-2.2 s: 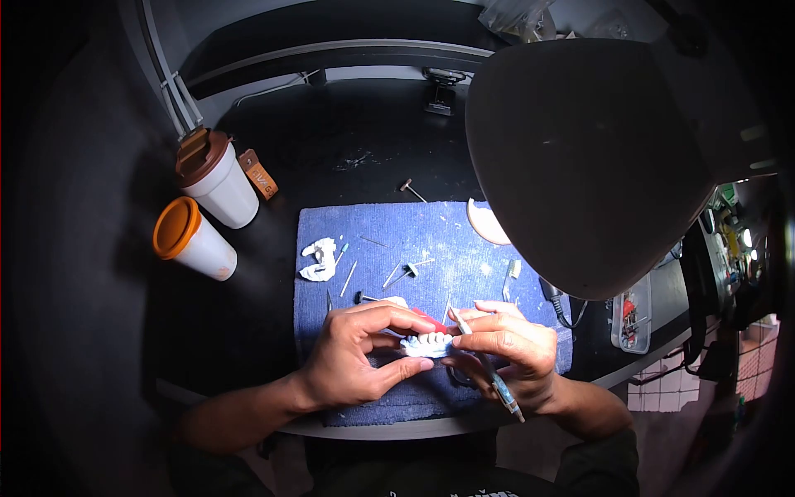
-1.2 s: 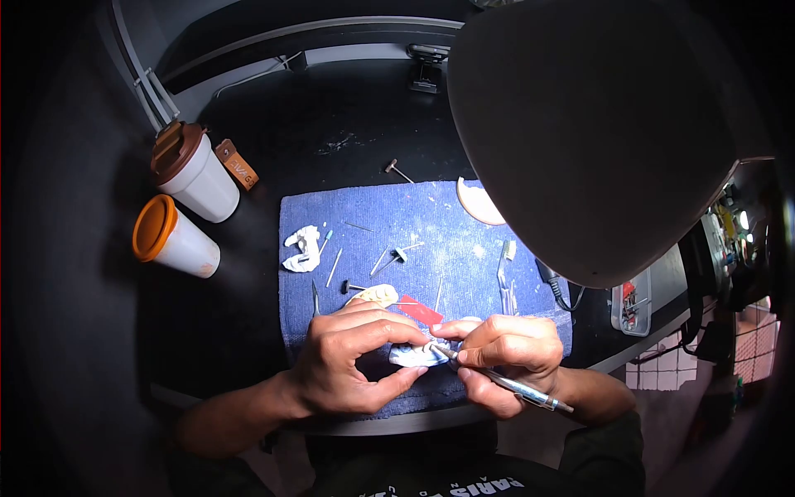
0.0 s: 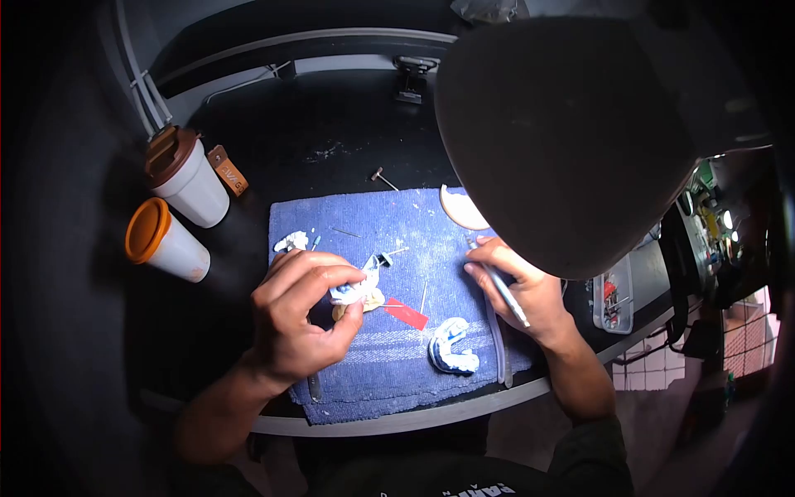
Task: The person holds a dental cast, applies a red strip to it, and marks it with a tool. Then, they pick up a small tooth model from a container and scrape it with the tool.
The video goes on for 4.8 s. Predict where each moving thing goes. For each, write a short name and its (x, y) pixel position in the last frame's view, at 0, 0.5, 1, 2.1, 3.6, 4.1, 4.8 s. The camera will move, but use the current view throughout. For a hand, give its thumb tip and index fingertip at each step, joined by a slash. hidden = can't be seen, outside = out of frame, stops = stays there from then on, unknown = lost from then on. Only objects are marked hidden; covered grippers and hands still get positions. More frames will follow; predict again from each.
white and blue partial dental cast: (355, 290) (345, 270) (312, 236) (346, 265) (351, 272) (313, 240) (301, 232)
silver mechanical pencil: (501, 287) (446, 275) stops
left hand: (350, 298)/(355, 279) (342, 283)/(344, 265) (317, 251)/(309, 229) (339, 277)/(337, 256) (350, 287)/(349, 258) (313, 251)/(306, 227) (301, 236)/(294, 219)
right hand: (474, 270)/(472, 260) (467, 276)/(448, 264) (461, 291)/(452, 285) (481, 260)/(477, 254) (480, 275)/(478, 272) (475, 282)/(471, 277) (471, 288)/(468, 286)

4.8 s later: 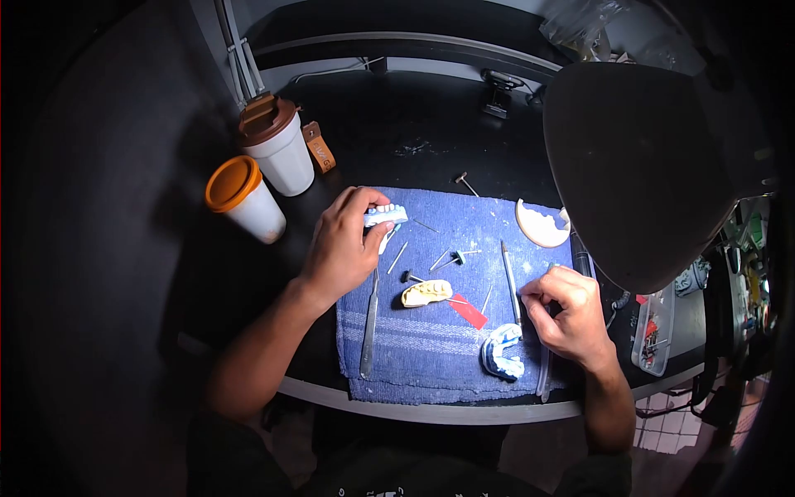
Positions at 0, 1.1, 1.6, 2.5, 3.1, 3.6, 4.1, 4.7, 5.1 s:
white and blue partial dental cast: (385, 216) (406, 212) (402, 204) (400, 221) (380, 197) (382, 200) (400, 223) (409, 234) (401, 215)
left hand: (385, 220)/(381, 203) (399, 215)/(398, 202) (386, 202)/(401, 200) (398, 231)/(402, 212) (382, 210)/(378, 186) (383, 211)/(377, 188) (399, 235)/(400, 213) (405, 244)/(409, 224) (405, 224)/(398, 205)
right hand: (531, 299)/(529, 297) (525, 314)/(524, 307) (524, 315)/(523, 307) (524, 315)/(523, 308) (525, 316)/(522, 308) (524, 316)/(522, 308) (541, 289)/(540, 283) (531, 305)/(528, 299) (532, 305)/(530, 296)

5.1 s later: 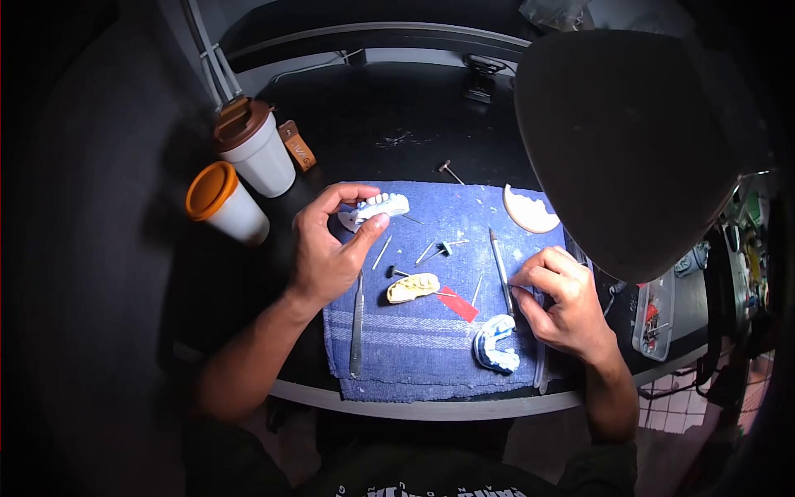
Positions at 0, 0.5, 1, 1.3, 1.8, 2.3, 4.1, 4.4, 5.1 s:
white and blue partial dental cast: (380, 209) (390, 221) (397, 226) (393, 228) (390, 230) (396, 241) hidden hidden (428, 321)
left hand: (385, 218)/(377, 198) (392, 234)/(387, 210) (396, 239)/(389, 215) (395, 240)/(390, 217) (394, 240)/(390, 216) (396, 252)/(398, 228) unknown
right hand: (525, 295)/(521, 286) (522, 296)/(518, 289) (518, 299)/(513, 291) (543, 267)/(542, 259) (568, 263)/(575, 249) (550, 324)/(569, 310) unknown

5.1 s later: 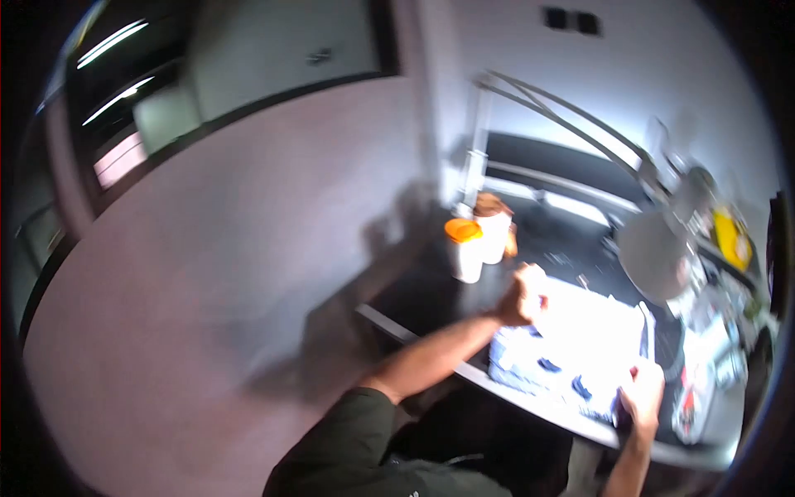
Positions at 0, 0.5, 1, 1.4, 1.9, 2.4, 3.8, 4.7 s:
right hand: (626, 371)/(628, 377) (620, 399)/(624, 391) (618, 398)/(627, 394) (620, 403)/(624, 403) (625, 401)/(628, 401) stops

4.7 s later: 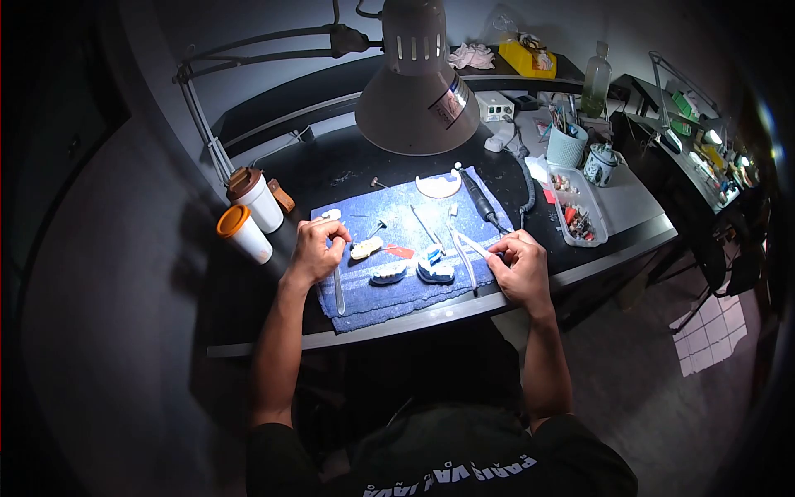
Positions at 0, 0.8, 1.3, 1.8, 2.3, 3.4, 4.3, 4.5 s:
flat metal scalpel: (481, 250) (481, 250) (481, 251) (483, 247) (499, 247) (505, 252) (512, 253) (499, 257)
right hand: (490, 255)/(492, 249) (490, 256)/(492, 251) (487, 260)/(494, 255) (495, 249)/(500, 250) (500, 247)/(500, 243) (501, 250)/(505, 247) stops

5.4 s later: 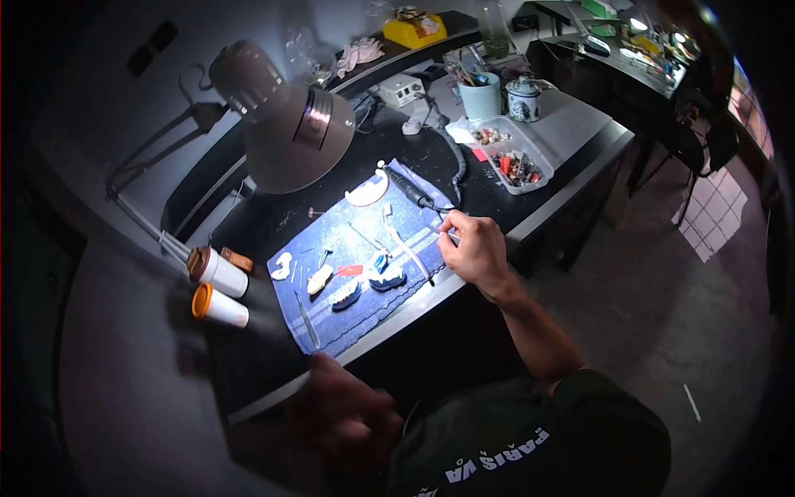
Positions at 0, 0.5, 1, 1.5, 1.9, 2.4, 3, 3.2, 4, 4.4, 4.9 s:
left hand: (391, 397)/(371, 391) (494, 488)/(502, 480) (454, 491)/(459, 494) (464, 490)/outside (481, 484)/outside (418, 486)/(417, 493) (371, 312)/(369, 307) stops
right hand: (444, 232)/(447, 231) (442, 234)/(445, 229) (443, 234)/(446, 230) (443, 235)/(446, 230) (443, 235)/(446, 230) (441, 236)/(445, 231) (440, 238)/(441, 229) (439, 238)/(439, 229) (469, 202)/(469, 202) (529, 149)/(526, 144) (529, 152)/(528, 150)

